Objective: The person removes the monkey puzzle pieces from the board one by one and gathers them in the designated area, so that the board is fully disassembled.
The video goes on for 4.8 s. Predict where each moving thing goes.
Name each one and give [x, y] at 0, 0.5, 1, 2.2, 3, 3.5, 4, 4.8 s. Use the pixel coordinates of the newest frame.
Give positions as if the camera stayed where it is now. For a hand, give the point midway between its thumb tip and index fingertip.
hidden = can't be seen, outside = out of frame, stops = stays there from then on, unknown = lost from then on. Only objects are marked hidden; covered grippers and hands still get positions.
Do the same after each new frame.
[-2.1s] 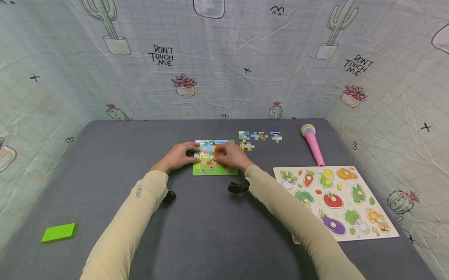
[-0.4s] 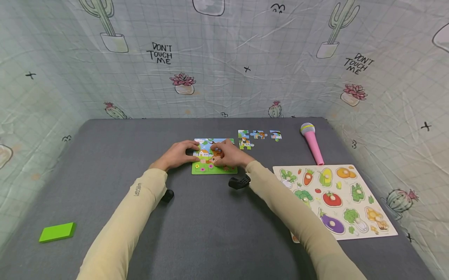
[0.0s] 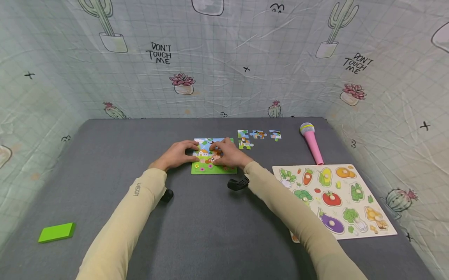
jigsaw piece with orange monkey body: [215, 155] [215, 154] [217, 153] [260, 141] stops
right hand: [210, 157] [210, 155] [211, 152] [259, 138] [260, 144] [261, 146] [261, 148] [253, 145]

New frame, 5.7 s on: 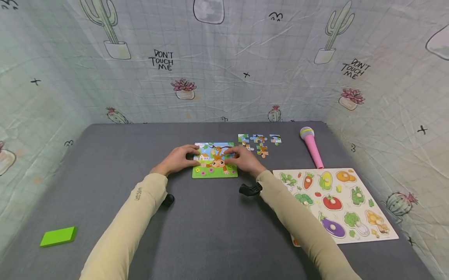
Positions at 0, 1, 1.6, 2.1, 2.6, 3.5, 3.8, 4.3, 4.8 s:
blue and green jigsaw edge piece: [228, 157] [228, 158] [228, 157] [228, 157] [228, 155] [231, 153] [245, 148] [272, 146] [282, 147]
right hand: [223, 158] [221, 162] [221, 161] [220, 160] [221, 160] [225, 154] [239, 148] [266, 145] [279, 147]

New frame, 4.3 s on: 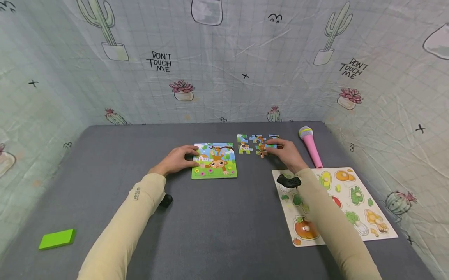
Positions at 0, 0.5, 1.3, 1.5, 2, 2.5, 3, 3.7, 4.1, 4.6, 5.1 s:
blue and green jigsaw edge piece: [271, 146] [281, 147] [278, 151] stops
right hand: [265, 146] [278, 148] [277, 150] [277, 150] [279, 152] [278, 151] [278, 149] [218, 156] [200, 165] [197, 171] [197, 171]

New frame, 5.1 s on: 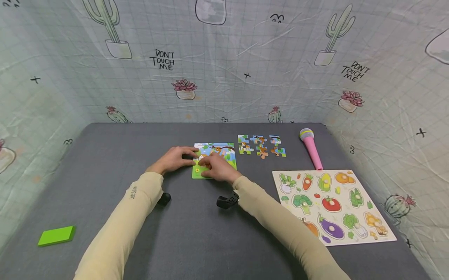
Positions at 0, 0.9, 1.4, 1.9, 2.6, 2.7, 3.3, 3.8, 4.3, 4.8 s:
green flowered jigsaw corner piece: [199, 170] [200, 169] [202, 166] [240, 150] [251, 163] [250, 163] [246, 160] stops
right hand: [198, 170] [198, 171] [203, 165] [237, 150] [249, 162] [249, 161] stops

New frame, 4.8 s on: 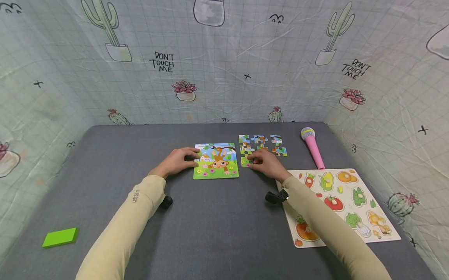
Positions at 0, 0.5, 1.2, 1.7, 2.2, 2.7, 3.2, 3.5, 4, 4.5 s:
green jigsaw edge piece with monkey face part: [216, 172] [216, 172] [216, 172] [215, 172] [214, 171] [214, 170] [214, 168] [214, 170] [215, 168] [223, 165]
right hand: [247, 163] [235, 154] [219, 162] [216, 170] [213, 171] [213, 169] [214, 171] [214, 170] [216, 171] [225, 162]

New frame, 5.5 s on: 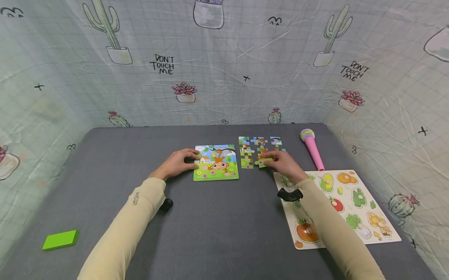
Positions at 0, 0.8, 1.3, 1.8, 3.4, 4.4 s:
right hand: [261, 159] [262, 164] [263, 166] [264, 166] [225, 170] [225, 172]

